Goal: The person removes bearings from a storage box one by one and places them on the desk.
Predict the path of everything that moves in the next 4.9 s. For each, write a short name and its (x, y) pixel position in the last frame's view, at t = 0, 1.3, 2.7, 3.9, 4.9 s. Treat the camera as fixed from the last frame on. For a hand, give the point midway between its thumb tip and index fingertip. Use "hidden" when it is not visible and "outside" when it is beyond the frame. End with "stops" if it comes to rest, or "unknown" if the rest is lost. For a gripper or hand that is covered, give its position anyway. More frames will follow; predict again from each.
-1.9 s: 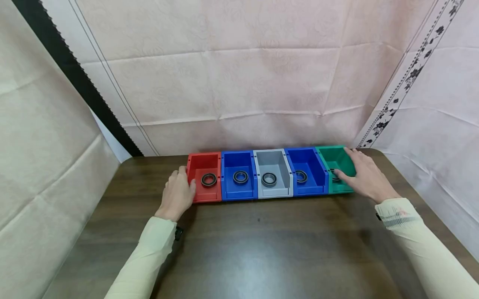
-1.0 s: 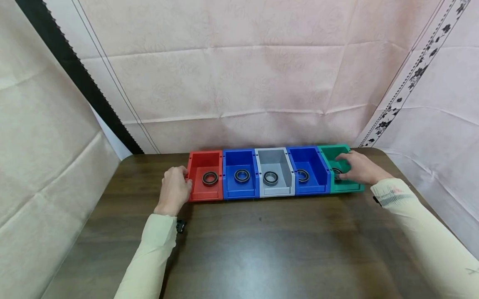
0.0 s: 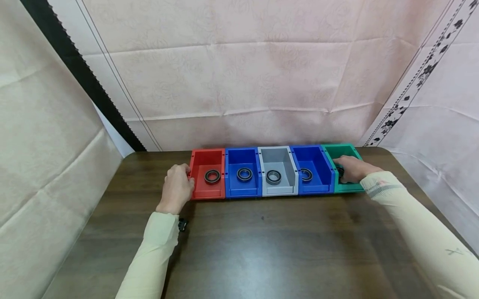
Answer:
black and silver ball bearing: (340, 172) (341, 170) (344, 169) (350, 174) (356, 187)
right hand: (333, 172) (334, 175) (337, 175) (343, 179) (348, 191)

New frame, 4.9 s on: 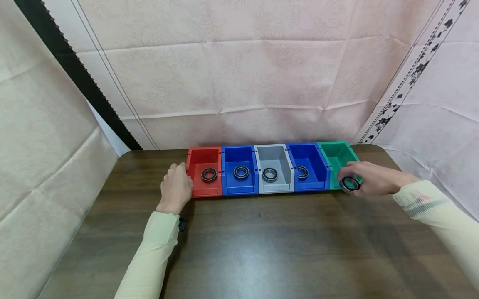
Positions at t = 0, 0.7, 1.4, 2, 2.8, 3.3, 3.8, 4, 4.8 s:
black and silver ball bearing: (350, 184) (351, 195) (350, 202) stops
right hand: (343, 188) (344, 200) (341, 208) (341, 209) (338, 201) (337, 187) (332, 180) (330, 177) (321, 169)

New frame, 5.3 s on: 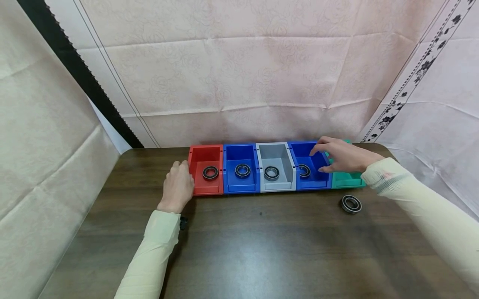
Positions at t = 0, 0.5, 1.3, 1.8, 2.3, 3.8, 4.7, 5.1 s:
right hand: (313, 165) (304, 166) (299, 169) stops

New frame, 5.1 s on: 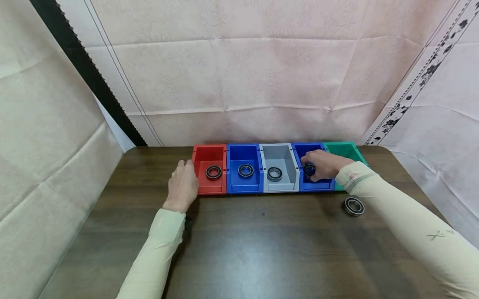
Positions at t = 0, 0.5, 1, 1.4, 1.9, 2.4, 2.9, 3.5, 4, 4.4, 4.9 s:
black and silver ball bearing: (309, 169) (311, 168) (316, 169) (318, 171) (319, 176) (322, 183) (323, 191) (324, 201) (321, 204) stops
right hand: (303, 173) (305, 173) (309, 174) (311, 177) (312, 182) (314, 189) (315, 198) (316, 207) stops

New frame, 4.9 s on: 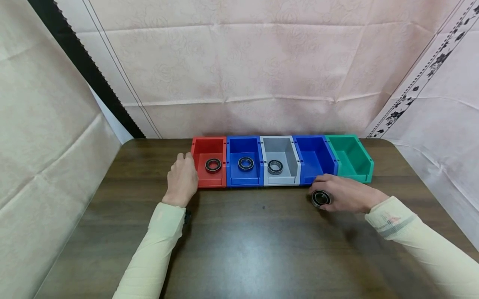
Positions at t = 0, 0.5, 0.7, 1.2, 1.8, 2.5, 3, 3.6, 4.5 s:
right hand: (313, 203) (310, 191) (307, 187) (299, 175) (283, 170) (273, 167) (269, 168) stops

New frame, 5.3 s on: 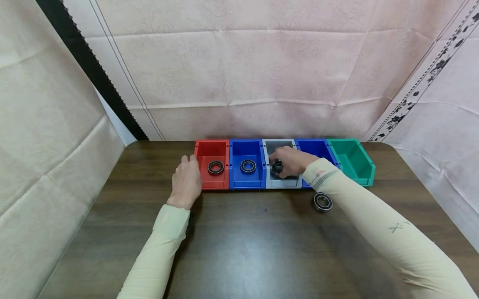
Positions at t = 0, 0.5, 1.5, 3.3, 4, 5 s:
black and silver ball bearing: (278, 167) (279, 166) (285, 165) (287, 200) stops
right hand: (272, 170) (273, 171) (278, 172) (279, 206) stops

